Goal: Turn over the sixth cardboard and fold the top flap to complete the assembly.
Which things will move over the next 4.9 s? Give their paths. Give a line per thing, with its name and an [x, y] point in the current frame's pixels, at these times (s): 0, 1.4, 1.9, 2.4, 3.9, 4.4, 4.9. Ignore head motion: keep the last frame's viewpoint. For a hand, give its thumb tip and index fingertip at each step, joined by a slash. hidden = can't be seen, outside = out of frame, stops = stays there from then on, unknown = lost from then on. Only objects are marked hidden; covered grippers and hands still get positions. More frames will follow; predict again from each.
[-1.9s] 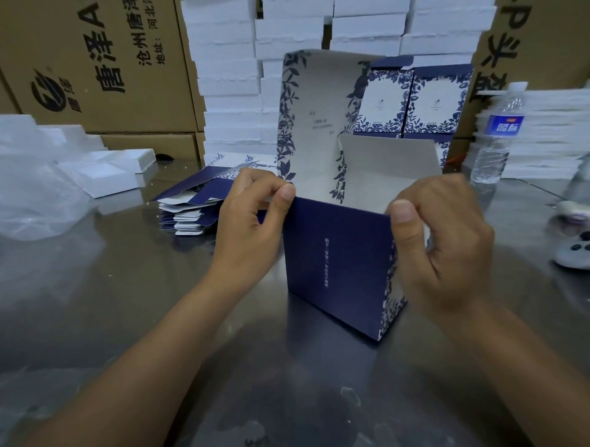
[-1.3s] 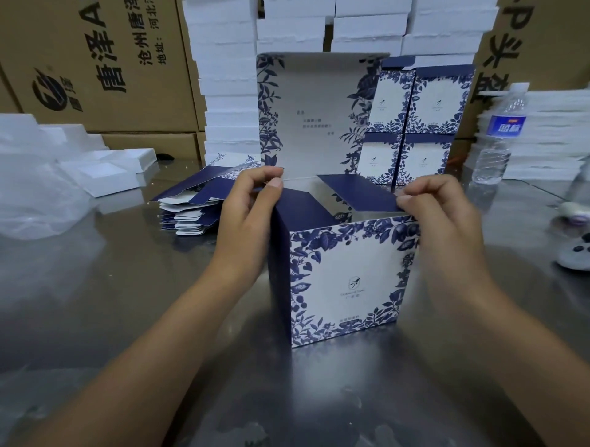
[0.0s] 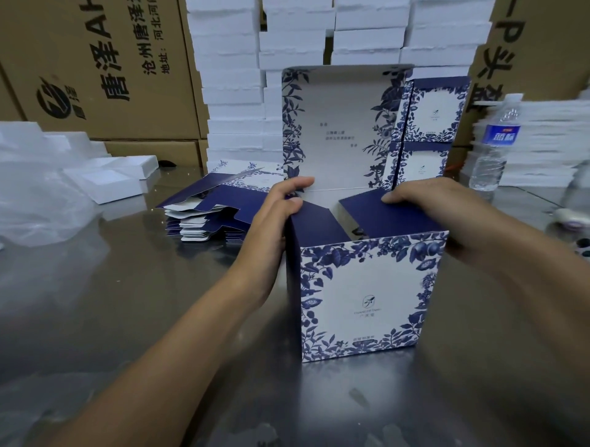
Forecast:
navy and white floral cardboard box: [360, 253] [361, 253] [360, 266] [358, 266] [356, 272] [356, 274] [354, 268]
left hand: [298, 200]/[320, 180] [298, 191]/[294, 165] [293, 192]/[312, 195] [306, 193]/[306, 169] [296, 183]/[295, 198] [290, 183]/[292, 197] [301, 177]/[319, 193]
right hand: [379, 199]/[380, 209] [377, 181]/[374, 185] [359, 147]/[353, 174] [325, 176]/[332, 198] [342, 177]/[357, 195] [370, 182]/[359, 197] [390, 183]/[383, 198]

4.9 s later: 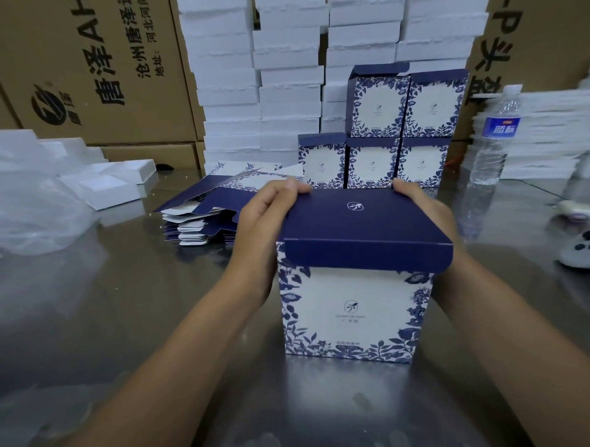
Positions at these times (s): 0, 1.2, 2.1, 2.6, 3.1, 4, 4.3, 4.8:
navy and white floral cardboard box: [355, 269] [338, 243] [341, 236] [341, 235] [341, 233] [337, 230] [338, 229] [347, 226]
left hand: [298, 178]/[317, 194] [332, 203]/[325, 190] [305, 195]/[307, 190] [296, 192]/[304, 184] [294, 192]/[301, 184] [292, 191]/[299, 185] [296, 194]/[298, 184] [315, 210]/[309, 185]
right hand: [389, 181]/[383, 196] [348, 195]/[348, 201] [362, 191]/[359, 198] [368, 191]/[365, 191] [369, 192]/[373, 188] [394, 185]/[374, 180] [353, 210]/[366, 189] [295, 244]/[365, 175]

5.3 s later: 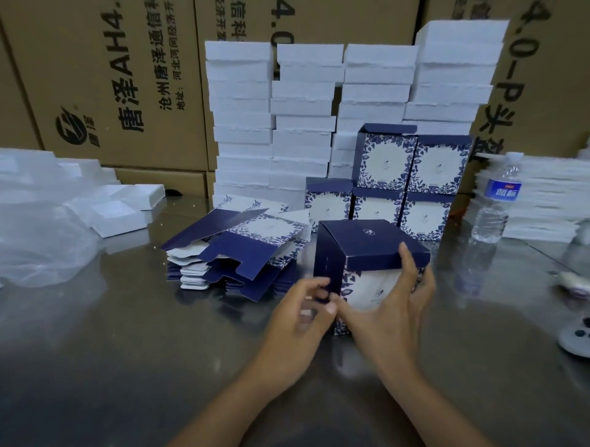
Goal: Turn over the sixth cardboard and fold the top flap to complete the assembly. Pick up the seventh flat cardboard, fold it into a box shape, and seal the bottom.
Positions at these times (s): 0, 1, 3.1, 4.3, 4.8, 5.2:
navy and white floral cardboard box: [369, 272] hidden [331, 155] stops
navy and white floral cardboard box: [244, 232] [244, 232] [375, 274] [352, 272] [343, 277] [346, 283]

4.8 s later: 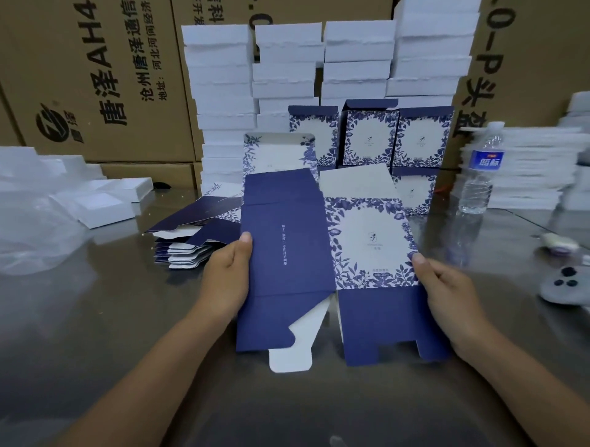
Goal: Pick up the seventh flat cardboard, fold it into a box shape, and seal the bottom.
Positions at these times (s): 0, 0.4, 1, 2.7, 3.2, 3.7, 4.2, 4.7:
navy and white floral cardboard box: [330, 251] [332, 256] [330, 275] [332, 279] [363, 270] [348, 293] [355, 304] [342, 292]
left hand: [246, 229]/[256, 263] [253, 232]/[261, 264] [248, 233]/[266, 259] [245, 213]/[289, 229] [306, 246]/[288, 215] [298, 271]/[281, 247] [272, 240]/[278, 271] [256, 238]/[267, 260]
right hand: [411, 254]/[397, 279] [415, 254]/[411, 279] [411, 255]/[408, 281] [393, 264]/[384, 259] unknown

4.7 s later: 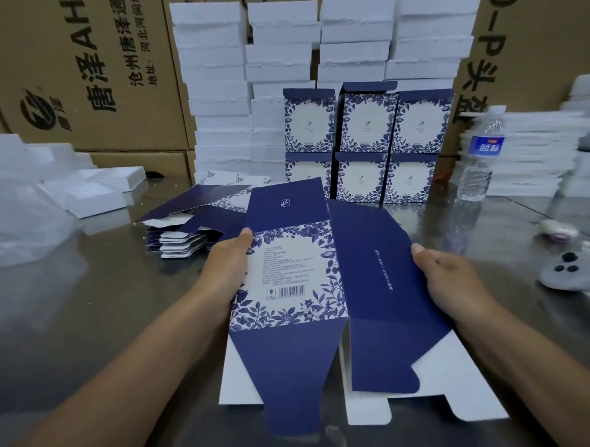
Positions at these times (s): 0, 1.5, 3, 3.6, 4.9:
navy and white floral cardboard box: [339, 281] [337, 253] [322, 242] [346, 235] [320, 232]
left hand: [250, 225]/[261, 247] [246, 221]/[260, 245] [260, 218]/[273, 247] [328, 317]/[297, 213] [281, 229]/[292, 242]
right hand: [410, 240]/[413, 270] [409, 244]/[392, 271] [358, 298]/[364, 241] [392, 250]/[373, 251] [360, 266]/[369, 256]

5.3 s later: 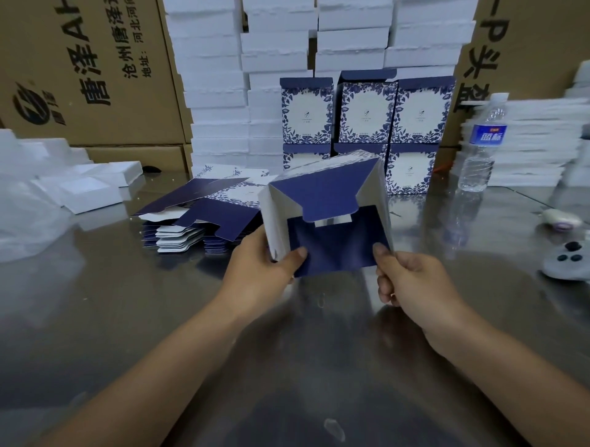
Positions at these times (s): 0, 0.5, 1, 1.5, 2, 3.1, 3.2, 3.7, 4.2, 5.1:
navy and white floral cardboard box: [327, 214] [331, 198] [345, 189] [340, 196] [349, 196] [342, 230] [334, 235] [328, 241] [341, 238] [341, 238]
left hand: [300, 245]/[302, 235] [308, 243]/[303, 265] [327, 251]/[326, 271] [339, 259]/[341, 261] [338, 258]/[338, 255] [311, 251]/[291, 200] [327, 253]/[292, 182] [317, 221]/[300, 187] [329, 227]/[318, 215] [336, 226]/[322, 214]
right hand: [374, 241]/[381, 275] [369, 236]/[378, 271] [355, 241]/[373, 287] [344, 249]/[362, 293] [347, 249]/[373, 290] [363, 250]/[392, 213] [347, 265]/[381, 196] [381, 234]/[385, 228] [386, 224]/[409, 264] [383, 248]/[403, 279]

